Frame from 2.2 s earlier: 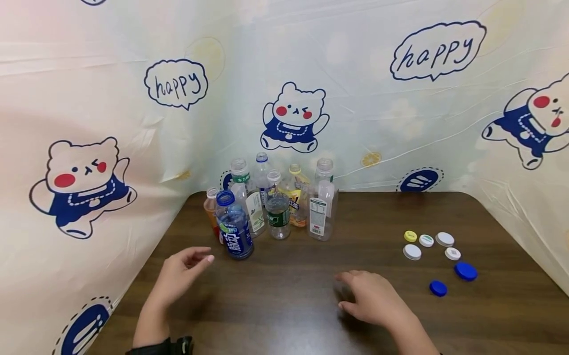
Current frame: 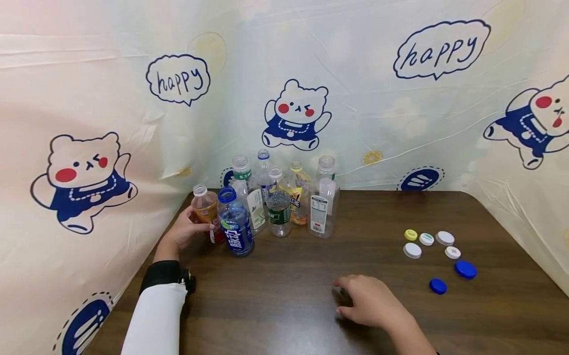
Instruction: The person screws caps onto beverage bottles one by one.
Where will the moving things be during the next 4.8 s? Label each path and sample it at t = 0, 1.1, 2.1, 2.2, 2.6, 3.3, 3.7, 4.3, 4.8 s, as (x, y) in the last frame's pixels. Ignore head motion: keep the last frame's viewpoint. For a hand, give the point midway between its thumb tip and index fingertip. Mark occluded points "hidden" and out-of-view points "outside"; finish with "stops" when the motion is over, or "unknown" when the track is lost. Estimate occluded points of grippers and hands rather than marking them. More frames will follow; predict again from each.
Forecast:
orange-labelled tea bottle: (208, 215) (201, 245) (254, 253) (263, 252) (286, 256) (306, 253) stops
left hand: (208, 216) (198, 244) (251, 249) (261, 249) (283, 252) (304, 251) stops
right hand: (335, 302) (342, 304) (354, 301) (354, 301) (355, 300) (404, 258) (454, 248) (445, 254) (444, 253)

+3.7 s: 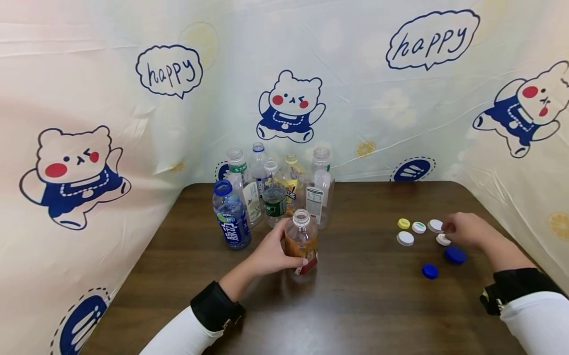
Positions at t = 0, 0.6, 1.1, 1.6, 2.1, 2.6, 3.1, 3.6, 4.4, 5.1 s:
orange-labelled tea bottle: (302, 244) (303, 243) (304, 246) (304, 246) (307, 247) (310, 248) stops
small white cap with red logo: (443, 239) (438, 238) (437, 240) (417, 227) (342, 212) (313, 216) stops
left hand: (301, 240) (302, 242) (303, 244) (304, 244) (306, 245) (310, 245) stops
right hand: (446, 236) (437, 242) (436, 241) (413, 228) (339, 218) (308, 224) (308, 227) (306, 224) (308, 224) (310, 228)

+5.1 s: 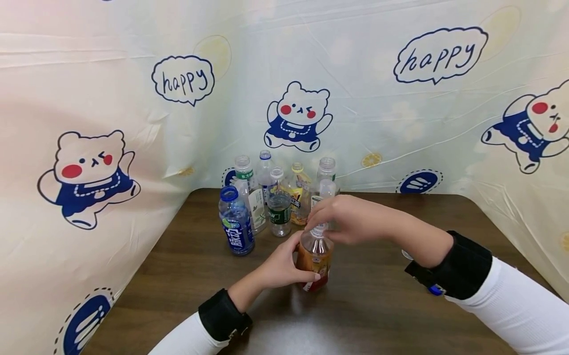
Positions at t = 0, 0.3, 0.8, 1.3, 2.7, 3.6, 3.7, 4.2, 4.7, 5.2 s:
orange-labelled tea bottle: (316, 258) (316, 259) (315, 257) (319, 259) (320, 260) (315, 255) (314, 254) (312, 254) (304, 254) (272, 254)
small white cap with red logo: (318, 227) (317, 225) (318, 228) (319, 227) (322, 229) (317, 224) (316, 224) (313, 224) (303, 223) (267, 223)
left hand: (315, 253) (316, 253) (316, 253) (319, 254) (321, 255) (314, 251) (314, 251) (312, 251) (303, 251) (270, 250)
right hand: (314, 236) (311, 232) (314, 235) (312, 234) (320, 234) (326, 224) (328, 226) (327, 235) (322, 245) (320, 248)

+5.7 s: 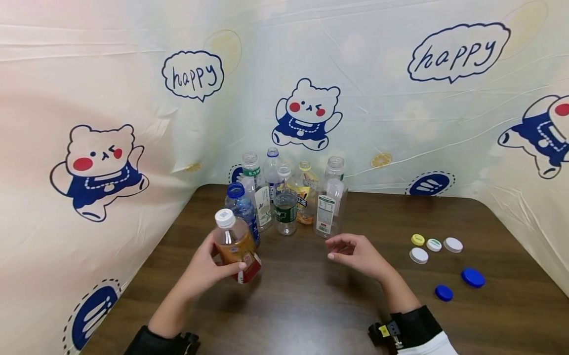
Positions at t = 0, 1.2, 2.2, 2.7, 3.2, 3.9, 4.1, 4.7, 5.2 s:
orange-labelled tea bottle: (237, 248) (182, 233) stops
small white cap with red logo: (225, 218) (168, 205) stops
blue sports drink bottle: (244, 213) (244, 213) (244, 213) (244, 213) (244, 213) (243, 220) (243, 220) (242, 223) (258, 229)
left hand: (235, 246) (176, 231) (175, 232) (157, 218) (210, 219) (236, 212) (238, 212) (238, 214) (255, 221)
right hand: (327, 252) (330, 254) (332, 255) (333, 255) (334, 256) (335, 255) (333, 256) (335, 258) (340, 257)

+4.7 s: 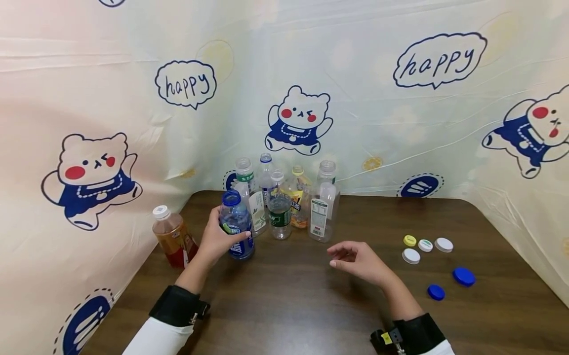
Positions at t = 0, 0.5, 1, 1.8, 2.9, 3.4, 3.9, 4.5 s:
blue sports drink bottle: (236, 227) (252, 233) (275, 239) (310, 246) hidden (319, 244) stops
large blue cap: (464, 277) (464, 277) (464, 277) (464, 277) (464, 277) (460, 275) (430, 251) (379, 209)
left hand: (232, 219) (250, 226) (275, 232) (312, 240) unknown
right hand: (329, 260) (334, 259) (343, 257) (346, 259) (460, 266) (456, 275) unknown

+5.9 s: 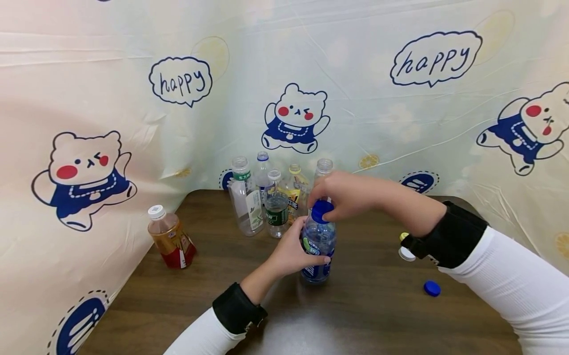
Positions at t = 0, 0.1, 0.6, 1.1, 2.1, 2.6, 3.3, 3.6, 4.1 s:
right hand: (315, 216) (314, 217) (310, 212) (316, 217) (312, 217) (312, 213) (313, 213) (314, 214) (331, 209)

